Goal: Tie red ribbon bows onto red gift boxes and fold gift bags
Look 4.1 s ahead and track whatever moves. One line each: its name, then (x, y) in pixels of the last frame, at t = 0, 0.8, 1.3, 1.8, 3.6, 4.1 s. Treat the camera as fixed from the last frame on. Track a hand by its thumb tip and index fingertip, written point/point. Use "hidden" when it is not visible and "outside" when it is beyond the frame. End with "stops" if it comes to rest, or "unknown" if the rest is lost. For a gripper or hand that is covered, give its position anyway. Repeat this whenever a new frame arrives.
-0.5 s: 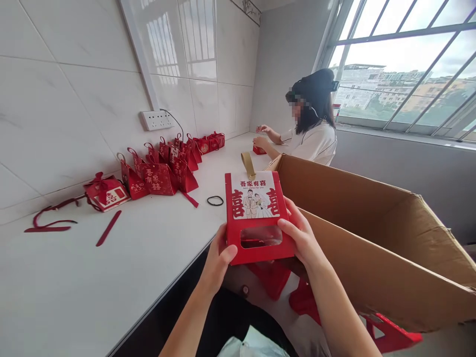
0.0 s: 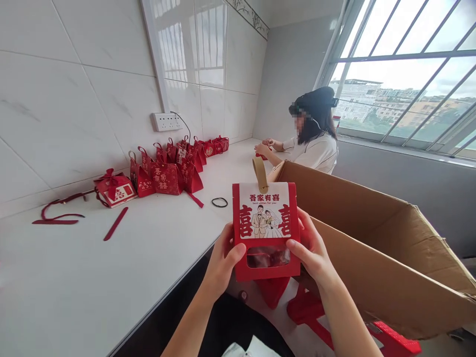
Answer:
red gift bag with window and gold handle: (266, 229) (216, 204) (248, 201) (316, 186) (307, 183) (304, 184)
left hand: (246, 240)/(249, 222) (206, 213)/(210, 204) (238, 208)/(234, 200) (305, 227)/(303, 202) (307, 203)/(299, 159) (311, 200)/(297, 170)
right hand: (287, 237)/(286, 205) (318, 228)/(323, 229) (320, 230)/(324, 226) (340, 194)/(323, 185) unknown

